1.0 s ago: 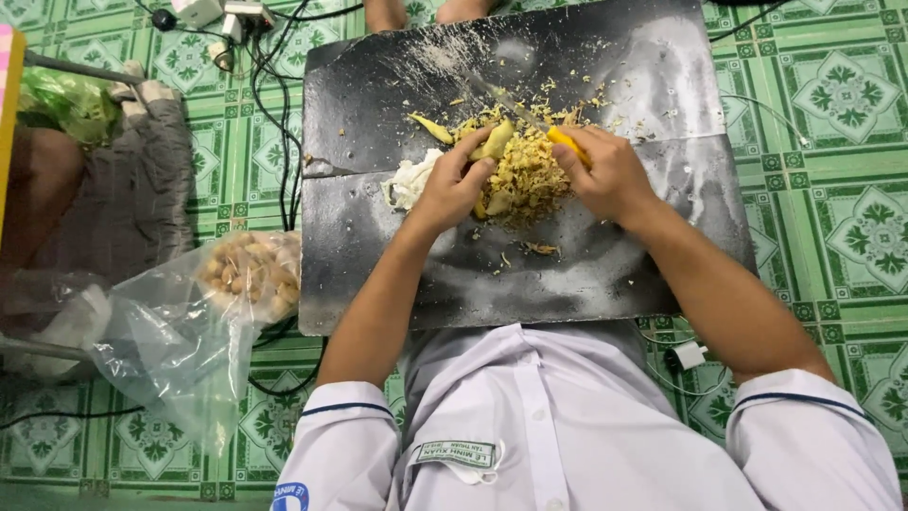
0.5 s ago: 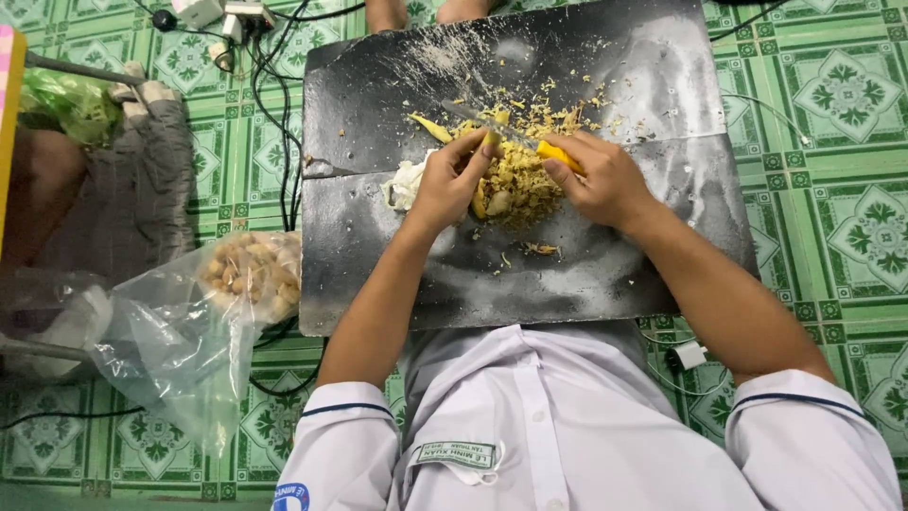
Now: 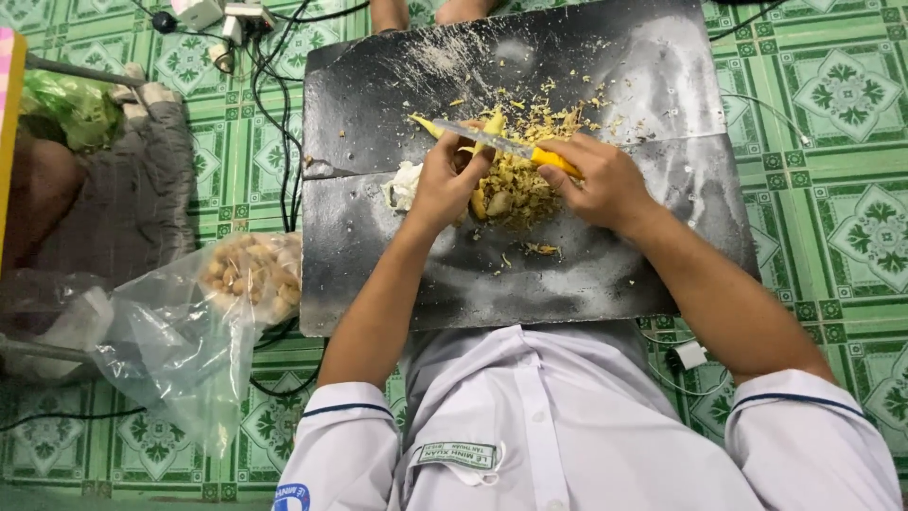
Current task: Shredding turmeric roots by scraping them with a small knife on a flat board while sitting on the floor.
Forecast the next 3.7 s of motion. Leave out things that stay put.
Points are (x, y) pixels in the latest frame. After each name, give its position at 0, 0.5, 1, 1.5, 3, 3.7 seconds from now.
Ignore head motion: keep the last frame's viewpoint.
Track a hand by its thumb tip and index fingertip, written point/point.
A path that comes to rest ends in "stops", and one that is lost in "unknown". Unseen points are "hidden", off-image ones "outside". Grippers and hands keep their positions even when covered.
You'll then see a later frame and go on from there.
small knife with yellow handle: (522, 150) (523, 150) (528, 146) (544, 127) (537, 140) (523, 172)
left hand: (491, 151)/(487, 130) (492, 152)/(476, 133) (487, 143)/(467, 131) (489, 142)/(471, 129) (469, 145)/(495, 145) (476, 157)/(490, 147)
right hand: (545, 165)/(543, 145) (544, 168)/(545, 150) (551, 162)/(548, 150) (557, 150)/(557, 141) (554, 164)/(544, 140) (548, 178)/(535, 154)

